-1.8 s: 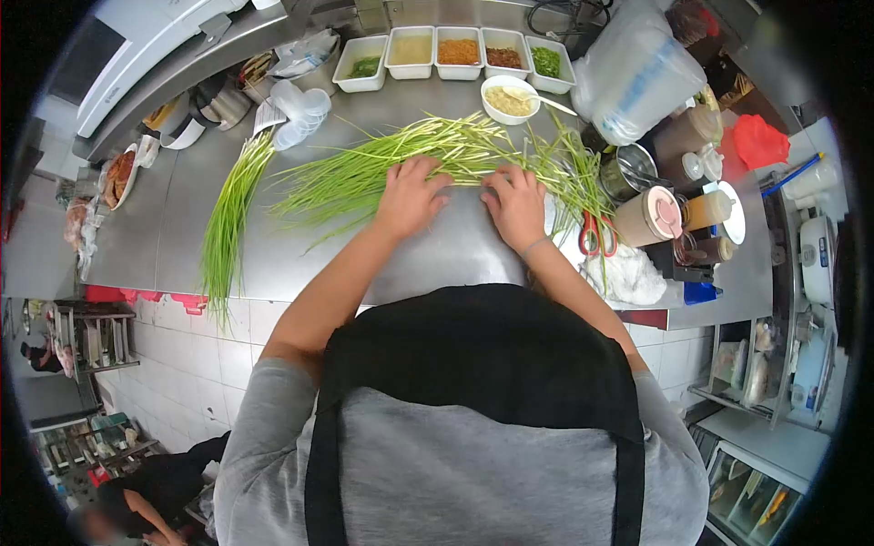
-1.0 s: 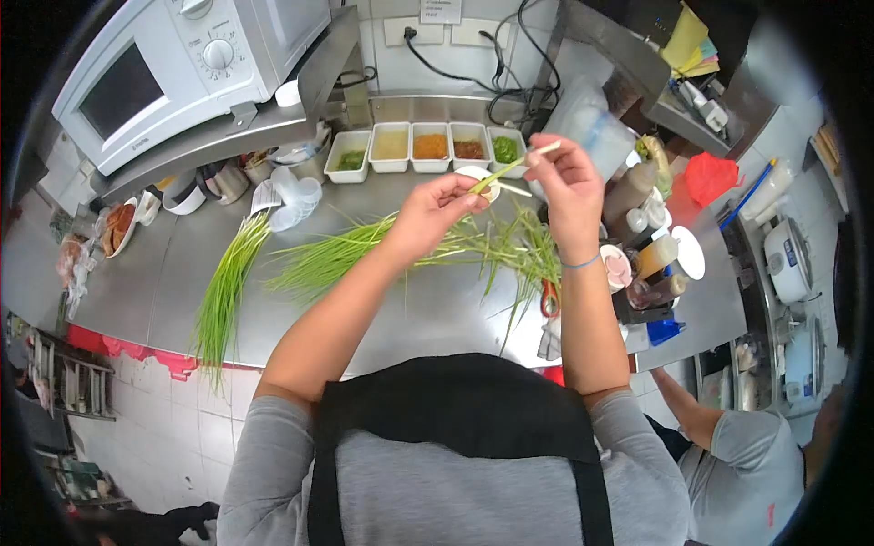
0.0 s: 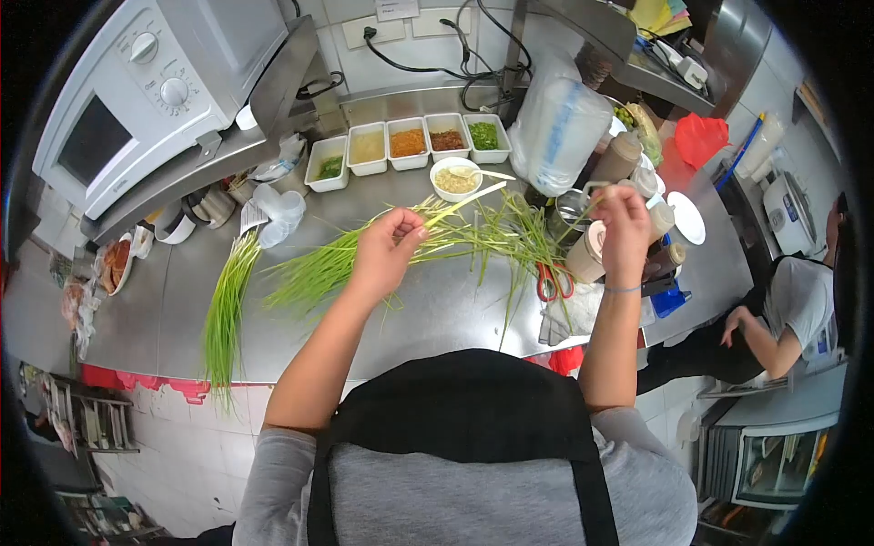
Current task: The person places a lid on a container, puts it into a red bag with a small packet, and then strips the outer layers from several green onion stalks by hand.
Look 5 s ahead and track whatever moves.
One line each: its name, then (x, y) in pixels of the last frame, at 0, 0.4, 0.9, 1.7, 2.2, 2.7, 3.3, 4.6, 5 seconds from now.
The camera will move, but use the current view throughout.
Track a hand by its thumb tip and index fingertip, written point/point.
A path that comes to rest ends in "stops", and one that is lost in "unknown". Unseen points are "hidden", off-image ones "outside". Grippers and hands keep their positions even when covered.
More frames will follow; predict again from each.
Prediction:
green onion stalk: (432, 221) (464, 230) (466, 235) (468, 252) (475, 262) (305, 273) hidden hidden hidden
loose bunch of green onions: (361, 254) (361, 254) (361, 254) (361, 254) (361, 254) (361, 254) (361, 254) (383, 268) (383, 264)
left hand: (426, 231)/(422, 229) (449, 243)/(444, 235) (463, 249)/(455, 243) (463, 265)/(459, 263) (470, 273)/(464, 272) (304, 284)/(300, 278) (252, 297)/(213, 269) (387, 245)/(387, 229) (382, 245)/(384, 237)
right hand: (609, 191)/(605, 193) (464, 250)/(469, 245) (488, 244)/(491, 227) (564, 191)/(548, 192) (548, 208)/(540, 208) (543, 223)/(537, 225) (535, 233)/(526, 240) (413, 228)/(412, 225) (417, 230)/(417, 226)

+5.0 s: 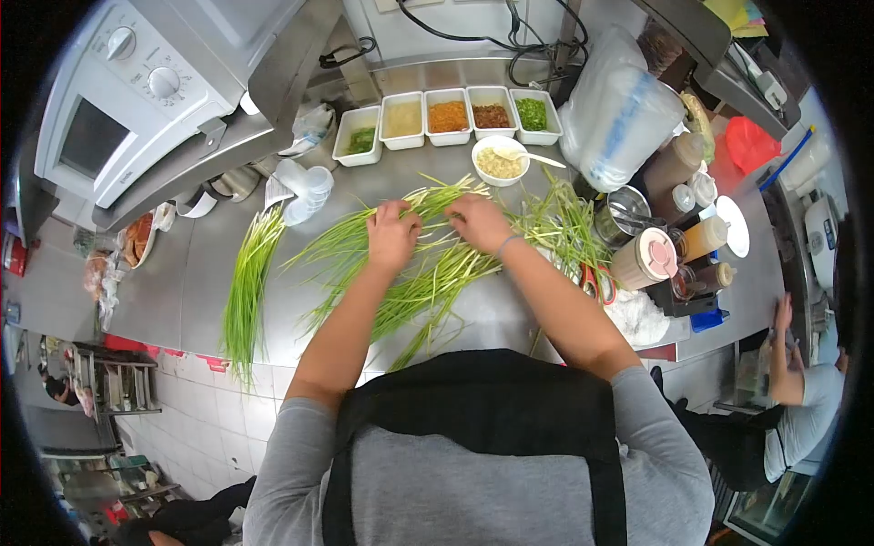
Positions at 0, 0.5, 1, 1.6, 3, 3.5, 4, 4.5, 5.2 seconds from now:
green onion stalk: hidden (492, 214) (493, 221) (502, 276) hidden hidden hidden hidden hidden
green onion stalk: hidden hidden hidden hidden hidden (439, 281) (439, 281) (441, 282) (469, 257)
loose bunch of green onions: (415, 257) (418, 262) (418, 262) (418, 262) (418, 255) (439, 245) (419, 253) (387, 267) (387, 267)
left hand: (416, 231)/(418, 223) (448, 229)/(449, 225) (448, 249)/(448, 242) (491, 300)/(488, 292) (441, 238)/(445, 224) (447, 196)/(453, 185) (399, 321)/(398, 309) (432, 288)/(436, 272) (460, 271)/(464, 270)
right hand: (455, 218)/(455, 214) (579, 191)/(572, 189) (525, 251)/(512, 253) (526, 267)/(516, 262) (440, 303)/(428, 297) (513, 203)/(513, 195) (569, 240)/(569, 230) (481, 273)/(480, 270) (482, 254)/(481, 251)

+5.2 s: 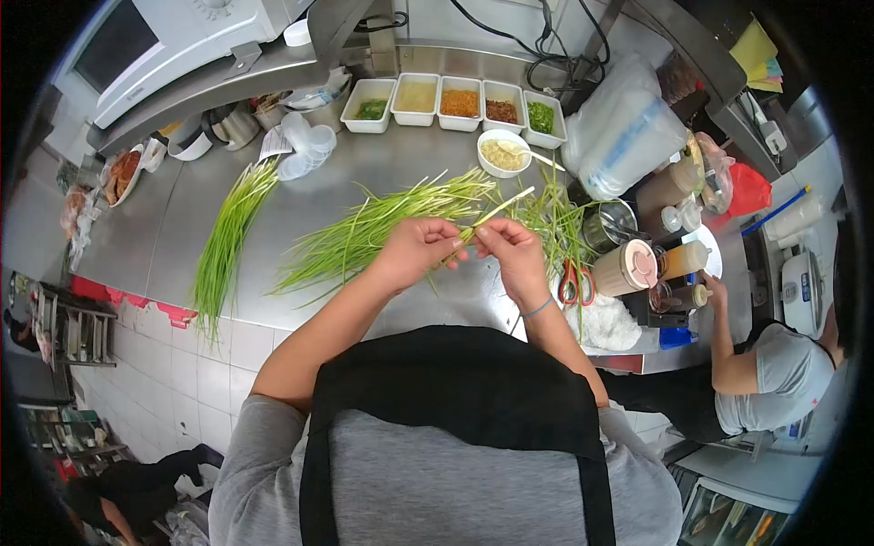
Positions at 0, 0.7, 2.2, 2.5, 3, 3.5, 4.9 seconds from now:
green onion stalk: (470, 231) (471, 229) (484, 229) (479, 226) (473, 184) (505, 179) (506, 135)
left hand: (459, 243)/(462, 243) (459, 243)/(459, 242) (479, 237)/(483, 247) (478, 233)/(480, 249) (471, 185)/(485, 196) (495, 188)/(496, 181) (514, 123)/(517, 117)
right hand: (482, 230)/(481, 228) (490, 236)/(493, 236) (493, 228)/(488, 223) (491, 225)/(488, 213) (509, 193)/(500, 185) (509, 170)/(511, 168) (514, 173)/(479, 161)

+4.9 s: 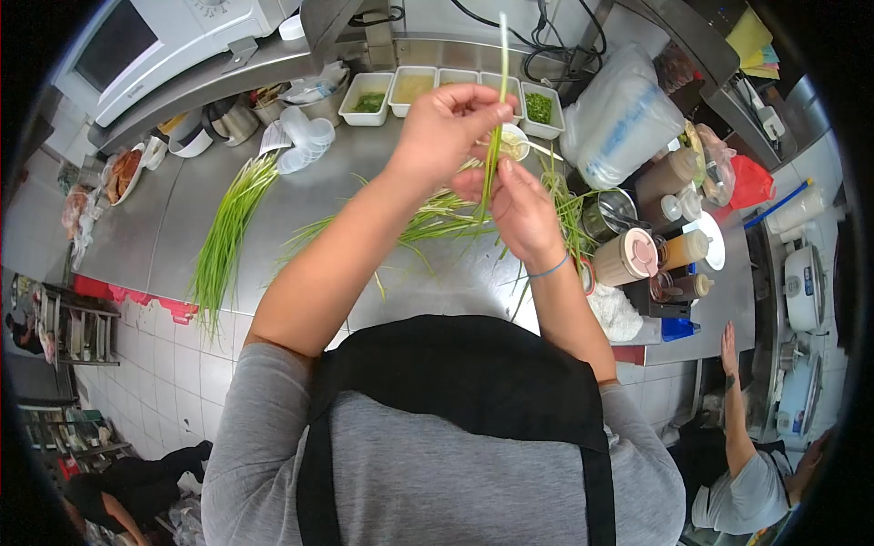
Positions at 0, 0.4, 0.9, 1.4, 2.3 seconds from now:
green onion stalk: (498, 120) (432, 78) (268, 155) (182, 212) hidden
left hand: (506, 107)/(509, 102) (425, 51)/(433, 42) (294, 153)/(298, 121) (185, 206)/(187, 202) (402, 198)/(405, 184)
right hand: (508, 157)/(473, 147) (494, 220)/(472, 211) (502, 206)/(489, 209) (578, 218)/(581, 209) (453, 230)/(444, 218)

